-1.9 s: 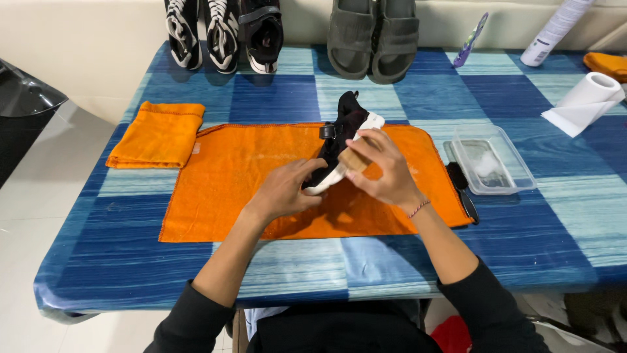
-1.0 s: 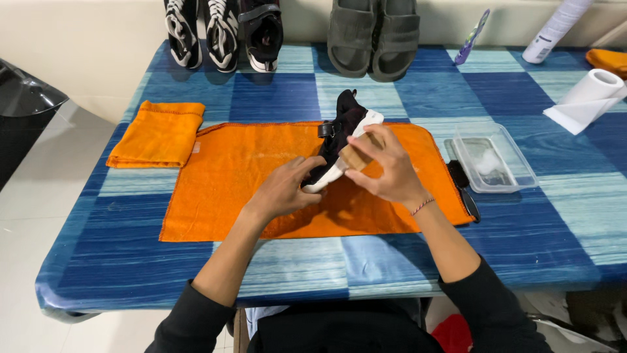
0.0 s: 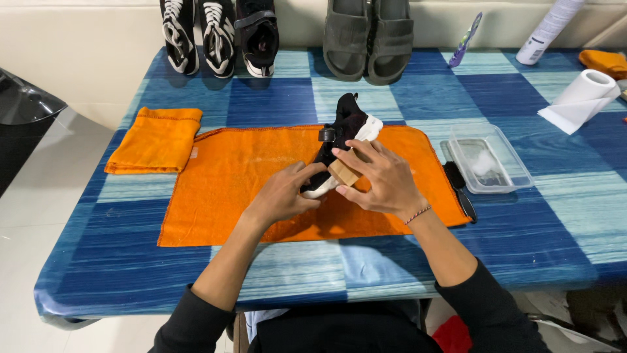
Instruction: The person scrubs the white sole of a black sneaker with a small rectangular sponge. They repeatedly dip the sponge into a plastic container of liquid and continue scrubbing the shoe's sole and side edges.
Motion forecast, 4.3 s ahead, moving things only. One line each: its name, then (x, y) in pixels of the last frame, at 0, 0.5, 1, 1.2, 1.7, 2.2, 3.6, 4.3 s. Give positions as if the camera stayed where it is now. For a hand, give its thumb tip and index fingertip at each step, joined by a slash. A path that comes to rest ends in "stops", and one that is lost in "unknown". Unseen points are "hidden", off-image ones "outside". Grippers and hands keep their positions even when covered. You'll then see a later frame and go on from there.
rectangular wooden scrub brush: (351, 165) (345, 173) (349, 162) (352, 161) (340, 176) (332, 182) (340, 175) (358, 151)
right hand: (337, 188)/(335, 151) (331, 205)/(324, 171) (333, 194)/(326, 164) (336, 184)/(333, 154) (328, 204)/(322, 176) (318, 220)/(316, 190) (325, 212)/(321, 180) (344, 170)/(351, 143)

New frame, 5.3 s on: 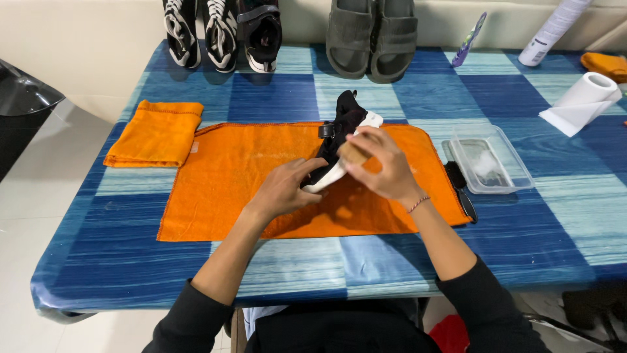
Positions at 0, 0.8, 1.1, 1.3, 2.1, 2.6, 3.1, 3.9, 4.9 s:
rectangular wooden scrub brush: (357, 150) (359, 149) (345, 182) (355, 157) (359, 154) (333, 182) (327, 179) (357, 149) (333, 170)
right hand: (344, 173)/(345, 144) (350, 163)/(353, 137) (340, 217)/(329, 183) (345, 181)/(342, 149) (346, 174)/(346, 144) (325, 215)/(320, 183) (308, 206)/(314, 172) (341, 173)/(345, 148) (318, 202)/(320, 169)

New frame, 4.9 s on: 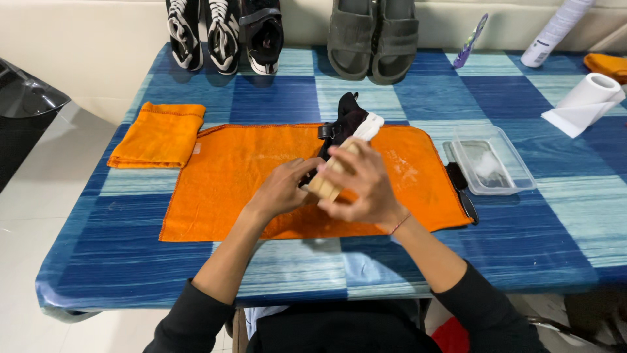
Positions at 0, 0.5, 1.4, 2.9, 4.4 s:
rectangular wooden scrub brush: (334, 171) (332, 176) (357, 149) (327, 183) (352, 157)
right hand: (320, 202)/(322, 170) (317, 201)/(321, 166) (344, 169)/(347, 140) (313, 220)/(310, 186) (343, 169)/(345, 142)

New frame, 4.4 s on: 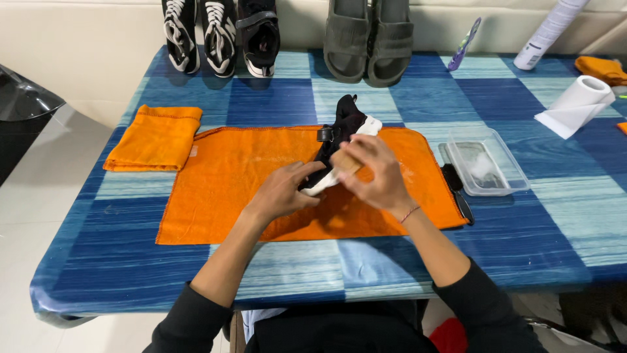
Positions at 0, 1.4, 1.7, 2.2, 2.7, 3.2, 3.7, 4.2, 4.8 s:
rectangular wooden scrub brush: (349, 159) (327, 180) (357, 149) (354, 152) (345, 166) (342, 154) (347, 160) (336, 171) (340, 169)
left hand: (316, 199)/(326, 165) (316, 199)/(325, 169) (315, 199)/(325, 166) (316, 201)/(325, 166) (316, 199)/(325, 166) (317, 184)/(318, 164) (319, 188)/(320, 165) (313, 189)/(320, 163) (313, 188)/(320, 162)
right hand: (340, 171)/(342, 145) (309, 209)/(310, 177) (345, 163)/(351, 139) (340, 169)/(347, 143) (328, 192)/(330, 159) (326, 183)/(327, 151) (330, 186)/(332, 155) (321, 200)/(322, 167) (326, 197)/(325, 167)

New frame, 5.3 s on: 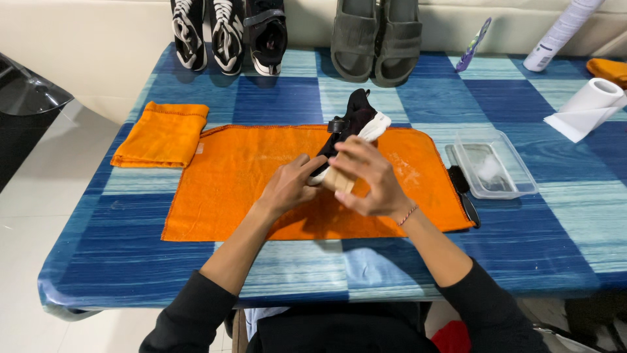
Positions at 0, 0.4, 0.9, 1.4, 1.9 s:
rectangular wooden scrub brush: (344, 171) (365, 143) (345, 167) stops
left hand: (317, 183)/(329, 161) (325, 184)/(326, 160) (310, 190)/(313, 181) stops
right hand: (334, 189)/(332, 155) (355, 156)/(359, 131) (333, 182)/(336, 151) stops

